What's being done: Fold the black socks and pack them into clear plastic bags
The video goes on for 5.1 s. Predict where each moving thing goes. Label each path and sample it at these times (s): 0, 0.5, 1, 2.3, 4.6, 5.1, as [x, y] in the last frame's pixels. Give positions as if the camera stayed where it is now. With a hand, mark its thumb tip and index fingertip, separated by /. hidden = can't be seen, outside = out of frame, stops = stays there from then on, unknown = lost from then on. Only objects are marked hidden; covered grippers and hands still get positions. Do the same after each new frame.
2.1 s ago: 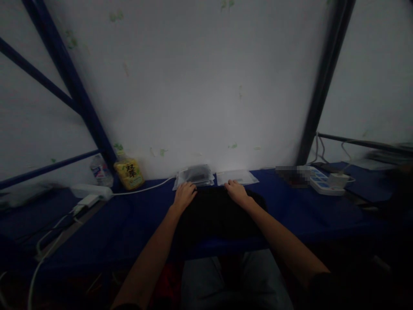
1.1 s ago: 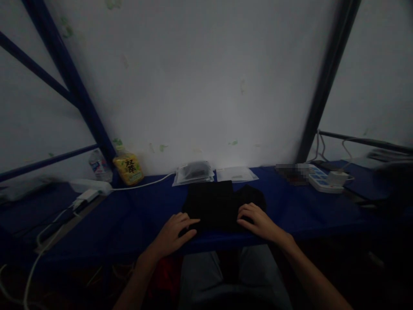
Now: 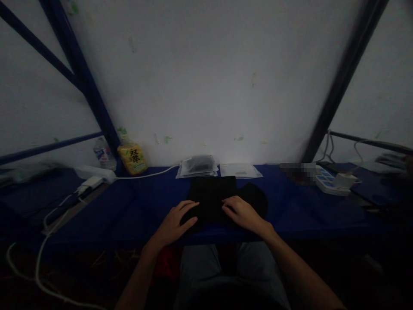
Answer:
pair of black socks: [215, 212] [224, 208] [237, 192] [230, 209] [236, 186] [237, 191]
clear plastic bag: [240, 171] [240, 171] [240, 171] [240, 171] [227, 177] [232, 174]
left hand: [196, 218]/[200, 204] [193, 214]/[198, 201] [194, 214]/[198, 202] [196, 216]/[199, 208] [234, 192]/[240, 176] [229, 191]/[248, 177]
right hand: [228, 207]/[225, 208] [245, 198]/[239, 189] [263, 173]/[255, 168] [242, 207]/[228, 204] [253, 200]/[240, 196] [243, 196]/[235, 185]

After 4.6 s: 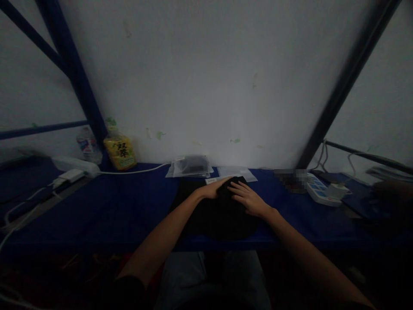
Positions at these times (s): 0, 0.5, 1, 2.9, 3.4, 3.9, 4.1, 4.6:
pair of black socks: [228, 190] [228, 195] [223, 198] [218, 181] hidden hidden hidden [226, 189]
clear plastic bag: [219, 180] [225, 177] [229, 181] [232, 182] [234, 181] [233, 182] [234, 180] [234, 184]
left hand: [225, 196]/[233, 180] [220, 195]/[241, 181] [220, 197]/[240, 185] [222, 196]/[242, 190] [222, 196]/[243, 190] [220, 194]/[241, 188] [220, 190]/[237, 183] [218, 193]/[230, 178]
right hand: [244, 206]/[231, 201] [234, 201]/[227, 188] [224, 197]/[215, 189] [220, 197]/[217, 188] unknown

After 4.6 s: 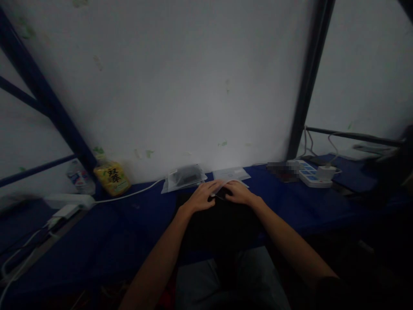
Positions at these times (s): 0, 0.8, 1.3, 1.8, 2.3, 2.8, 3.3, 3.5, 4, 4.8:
pair of black socks: [221, 194] [235, 182] [228, 183] [221, 184] [220, 180] [220, 180] [219, 180] [218, 180] [221, 198] [219, 201]
clear plastic bag: [222, 189] [229, 179] [230, 176] [221, 182] [220, 179] [220, 179] [219, 179] [218, 179] [221, 199] [219, 201]
left hand: [213, 199]/[223, 182] [214, 187]/[217, 187] [214, 186]/[218, 185] [210, 183]/[213, 182] [206, 181]/[209, 180] [203, 180]/[206, 179] [201, 180]/[204, 179] [198, 180]/[200, 179] [220, 196]/[217, 184] [224, 208]/[222, 190]
right hand: [227, 195]/[219, 186] [219, 189]/[214, 186] [219, 185]/[217, 183] [227, 178]/[226, 176] [233, 175]/[231, 172] [237, 173]/[232, 170] [239, 173]/[235, 169] [240, 172]/[238, 170] [222, 192]/[220, 183] [221, 195]/[220, 186]

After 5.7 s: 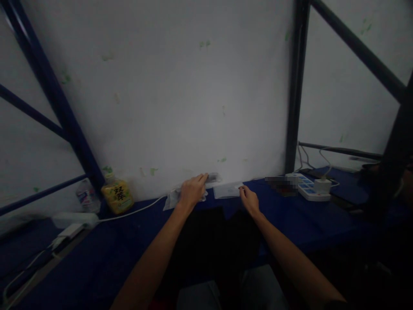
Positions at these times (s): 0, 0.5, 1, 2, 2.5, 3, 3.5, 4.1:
pair of black socks: [206, 179] [189, 185] [186, 187] stops
pair of black socks: [216, 238] [216, 238] [196, 230] [192, 232] [200, 231] [176, 243] [218, 225] [187, 229]
clear plastic bag: [205, 180] [188, 185] [186, 188] stops
left hand: [202, 185]/[208, 176] [191, 196]/[196, 185] [187, 222]/[190, 217] [179, 246]/[184, 238] [184, 246]/[188, 239] [183, 247]/[187, 239] [187, 254]/[192, 243] [190, 247]/[194, 236]
right hand: [241, 189]/[239, 190] [222, 221]/[218, 211] [224, 218]/[223, 215] [240, 224]/[236, 222] [248, 199]/[250, 202] [225, 222]/[226, 223] [245, 204]/[247, 206] [206, 225]/[209, 226]

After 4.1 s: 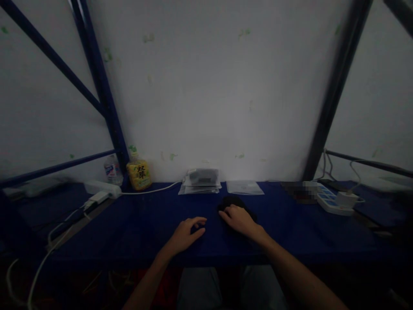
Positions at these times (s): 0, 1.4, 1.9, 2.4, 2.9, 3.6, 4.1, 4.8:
pair of black socks: [234, 206] [263, 184] [263, 182] [252, 181] [239, 194] [245, 189] [239, 203] [243, 207]
clear plastic bag: [245, 187] [240, 193] [240, 194] [237, 195] [231, 200] [232, 196] [233, 193] [236, 191]
left hand: [206, 230]/[208, 221] [241, 201]/[238, 201] [242, 205]/[249, 203] [238, 206]/[246, 201] [239, 207]/[244, 204] unknown
right hand: [222, 212]/[223, 214] [267, 182]/[268, 184] [266, 181]/[268, 184] [259, 189]/[257, 182] [253, 201]/[242, 192] [255, 195]/[251, 186] [250, 212]/[238, 204] [246, 206]/[239, 197]

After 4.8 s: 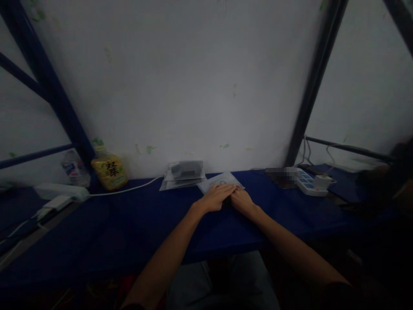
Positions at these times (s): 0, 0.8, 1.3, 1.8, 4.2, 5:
pair of black socks: [228, 200] [229, 196] [230, 193] [235, 186] [223, 199] [224, 197]
clear plastic bag: [221, 184] [228, 187] [232, 187] [234, 186] [223, 201] [224, 198]

